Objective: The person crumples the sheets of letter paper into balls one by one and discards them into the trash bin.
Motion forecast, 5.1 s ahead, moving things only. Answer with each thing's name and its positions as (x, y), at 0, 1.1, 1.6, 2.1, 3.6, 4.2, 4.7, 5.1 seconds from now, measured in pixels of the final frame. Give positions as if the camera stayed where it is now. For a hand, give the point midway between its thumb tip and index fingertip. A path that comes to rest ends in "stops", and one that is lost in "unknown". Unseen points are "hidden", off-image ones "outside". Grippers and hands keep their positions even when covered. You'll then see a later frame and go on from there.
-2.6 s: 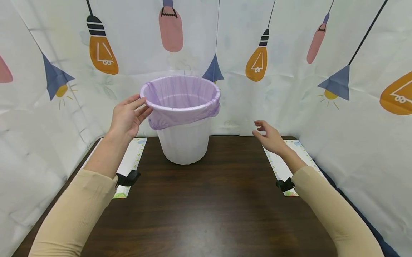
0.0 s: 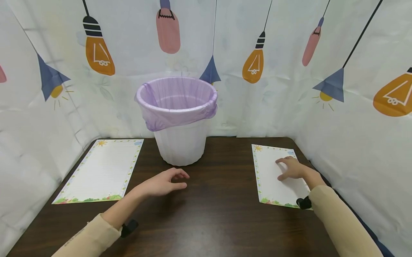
white letter paper with colorful border: (280, 174) (248, 189) (237, 191) (228, 190) (223, 190) (220, 193) (217, 194) (219, 196)
left hand: (180, 184) (189, 194) (190, 196) (188, 198) (185, 195) (183, 192) (183, 191) (179, 194)
right hand: (273, 172) (256, 175) (246, 175) (239, 175) (240, 173) (236, 178) (233, 174) (234, 174)

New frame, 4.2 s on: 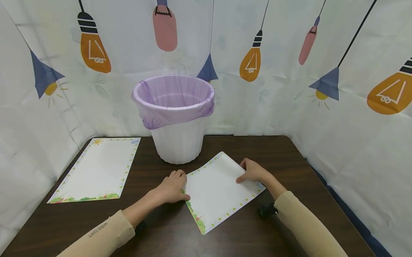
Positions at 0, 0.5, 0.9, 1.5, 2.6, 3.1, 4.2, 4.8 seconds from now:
white letter paper with colorful border: (218, 190) (215, 190) (217, 192) (215, 188) (229, 173) (218, 185) (206, 192) (202, 193)
left hand: (181, 190) (181, 190) (177, 192) (173, 180) (184, 177) (178, 184) (174, 183) (174, 180)
right hand: (233, 176) (230, 171) (232, 172) (232, 171) (245, 159) (237, 171) (228, 168) (215, 169)

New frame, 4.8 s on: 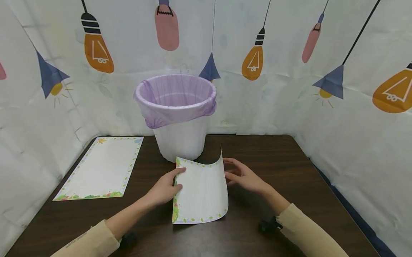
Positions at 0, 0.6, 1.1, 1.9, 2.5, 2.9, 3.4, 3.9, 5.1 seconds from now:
white letter paper with colorful border: (203, 192) (202, 190) (205, 191) (205, 190) (202, 189) (202, 191) (204, 190) (204, 190) (208, 183)
left hand: (176, 178) (174, 167) (185, 174) (189, 176) (187, 173) (189, 175) (190, 176) (193, 177) (196, 181)
right hand: (217, 169) (207, 176) (205, 178) (203, 175) (206, 176) (204, 192) (201, 192) (199, 188) (205, 178)

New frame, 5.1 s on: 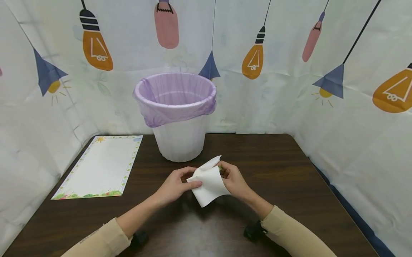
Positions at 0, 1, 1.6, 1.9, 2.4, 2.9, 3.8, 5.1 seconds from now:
white letter paper with colorful border: (208, 182) (200, 176) (201, 176) (202, 172) (209, 169) (210, 167) (205, 164) (204, 169)
left hand: (195, 180) (188, 173) (192, 171) (192, 166) (192, 163) (194, 166) (193, 162) (188, 166)
right hand: (205, 177) (206, 168) (198, 175) (198, 172) (209, 168) (206, 166) (202, 167) (200, 170)

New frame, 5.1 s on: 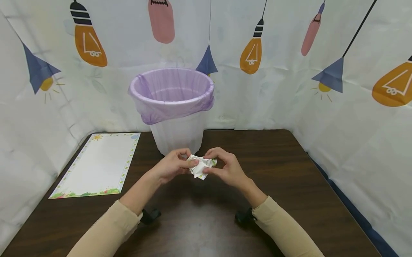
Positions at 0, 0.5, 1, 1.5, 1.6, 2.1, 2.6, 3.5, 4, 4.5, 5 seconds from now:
white letter paper with colorful border: (202, 166) (203, 162) (204, 153) (206, 153) (207, 153) (207, 150) (207, 151) (208, 148) (204, 150) (202, 155) (204, 153)
left hand: (187, 164) (193, 157) (194, 155) (198, 154) (199, 155) (199, 150) (199, 150) (192, 149) (193, 149) (192, 153) (194, 154)
right hand: (198, 168) (199, 165) (201, 156) (201, 152) (201, 152) (203, 148) (203, 151) (208, 148) (201, 151) (201, 158) (202, 154)

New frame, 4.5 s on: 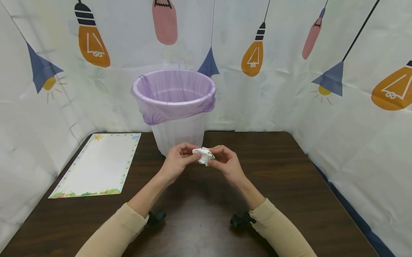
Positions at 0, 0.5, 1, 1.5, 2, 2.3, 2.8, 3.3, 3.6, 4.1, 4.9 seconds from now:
white letter paper with colorful border: (203, 156) (206, 154) (204, 148) (202, 142) (208, 131) (211, 121) (212, 91) (198, 84) (190, 82) hidden hidden
left hand: (194, 154) (195, 154) (193, 149) (187, 143) (151, 113) (131, 96) (129, 92) (131, 93) (131, 93) (129, 95) (130, 127)
right hand: (203, 158) (204, 154) (198, 147) (196, 141) (204, 131) (207, 120) (207, 89) (191, 80) (186, 79) (198, 80) (225, 118)

